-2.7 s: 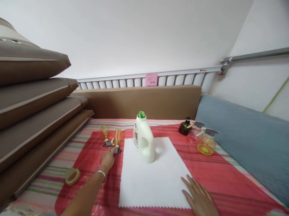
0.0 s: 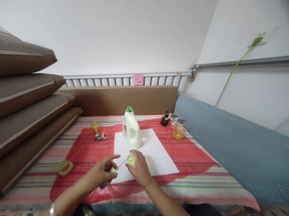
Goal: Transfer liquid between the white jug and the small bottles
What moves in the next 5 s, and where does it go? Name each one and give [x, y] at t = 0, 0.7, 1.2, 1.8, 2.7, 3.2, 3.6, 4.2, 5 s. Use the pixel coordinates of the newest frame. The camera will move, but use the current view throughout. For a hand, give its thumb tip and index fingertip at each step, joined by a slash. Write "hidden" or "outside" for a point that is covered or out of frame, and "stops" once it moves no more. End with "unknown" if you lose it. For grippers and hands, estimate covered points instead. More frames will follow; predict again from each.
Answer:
white detergent jug with green spout: [131, 128] [131, 128] [131, 128] [131, 128] [133, 129] [162, 160] [160, 158] [160, 150] [159, 148]
small clear yellow bottle: [131, 160] [124, 161] [125, 159] [123, 161] [123, 163] stops
gray and green spray head with tube: [107, 180] [106, 168] [120, 168] [115, 170] [116, 174] [116, 174] [116, 175] [118, 176] [118, 177]
left hand: [117, 176]/[121, 157] [115, 154]/[113, 154] [125, 156]/[123, 147] [125, 156]/[122, 151] [126, 157]/[123, 152] [126, 159]/[124, 151] [126, 160]/[125, 152] [127, 161]/[126, 152] [128, 161]/[126, 153]
right hand: [129, 165]/[129, 152] [121, 163]/[125, 150] unknown

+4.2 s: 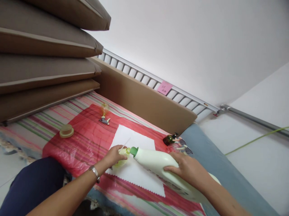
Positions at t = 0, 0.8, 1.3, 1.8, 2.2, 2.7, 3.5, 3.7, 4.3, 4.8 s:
white detergent jug with green spout: [172, 171] [174, 168] [174, 167] [173, 165] [173, 164] [173, 164] [173, 162] stops
right hand: [166, 166]/[169, 161] [166, 163]/[169, 158] [165, 162]/[170, 157] [165, 161]/[171, 157] [165, 160]/[171, 157] [165, 161]/[171, 157] [165, 159]/[171, 156] stops

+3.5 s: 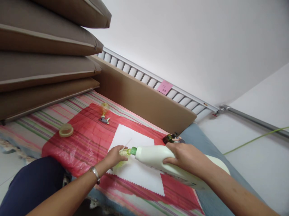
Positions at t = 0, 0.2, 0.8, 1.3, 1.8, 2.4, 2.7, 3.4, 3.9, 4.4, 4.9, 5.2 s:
white detergent jug with green spout: [174, 163] [174, 162] [174, 161] [174, 161] [174, 162] [163, 169] [156, 150] [146, 132] stops
gray and green spray head with tube: [111, 166] [111, 166] [111, 166] [111, 166] [111, 167] [109, 164] [110, 162] [109, 162] [111, 159] [114, 167] [110, 173] [120, 193]
left hand: [128, 158]/[127, 149] [128, 159]/[127, 149] [127, 158]/[127, 149] [127, 158]/[127, 149] [127, 158]/[127, 149] [126, 156]/[125, 148] [126, 155]/[124, 147] [125, 154]/[124, 146] [127, 150]/[124, 143] [128, 151]/[123, 144] stops
right hand: [165, 159]/[171, 156] [165, 159]/[171, 155] [164, 158]/[171, 155] [165, 158]/[170, 154] [164, 158]/[171, 155] [167, 158]/[168, 158] [165, 146]/[166, 148] [145, 137]/[148, 137] [136, 165]/[134, 164] [113, 168]/[111, 161] [105, 172]/[104, 170] [118, 202]/[119, 202]

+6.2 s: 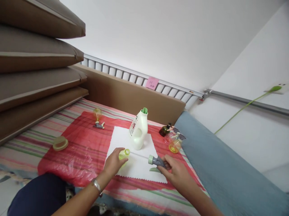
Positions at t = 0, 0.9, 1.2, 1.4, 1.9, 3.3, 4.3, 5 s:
gray and green spray head with tube: [157, 163] [132, 150] [131, 150] [131, 150] [127, 148] [126, 144] [126, 146] [127, 146]
left hand: [126, 158]/[125, 149] [127, 160]/[126, 150] [126, 161]/[126, 151] [126, 160]/[125, 150] [125, 159]/[122, 147] [124, 158]/[119, 143] stops
right hand: [159, 167]/[161, 167] [134, 152]/[134, 150] [131, 152]/[128, 145] [130, 150]/[128, 145] [128, 151]/[125, 144] [127, 142]/[134, 147] [128, 145]/[127, 139] [127, 143]/[128, 137]

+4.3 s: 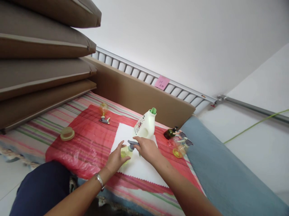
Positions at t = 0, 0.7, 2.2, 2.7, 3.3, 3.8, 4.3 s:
small clear yellow bottle: [125, 156] [126, 154] [188, 163] [185, 161] stops
gray and green spray head with tube: [133, 145] [133, 145] [196, 151] [193, 150] [193, 150] [197, 152] [194, 152]
left hand: [129, 157]/[124, 141] [128, 156]/[125, 141] [118, 167]/[122, 161] [120, 168]/[123, 161] [122, 173]/[125, 162] [120, 172]/[120, 159] [124, 145]/[122, 138]
right hand: [135, 145]/[134, 138] [134, 142]/[135, 135] [198, 152]/[201, 151] [195, 153]/[198, 152] [192, 152]/[193, 152] [197, 154]/[200, 148] [160, 167]/[161, 161]

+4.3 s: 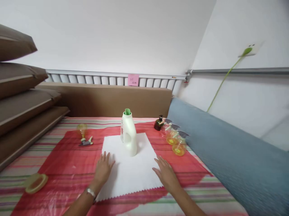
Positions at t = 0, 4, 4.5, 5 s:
gray and green spray head with tube: [86, 142] [86, 142] [89, 143] [78, 149]

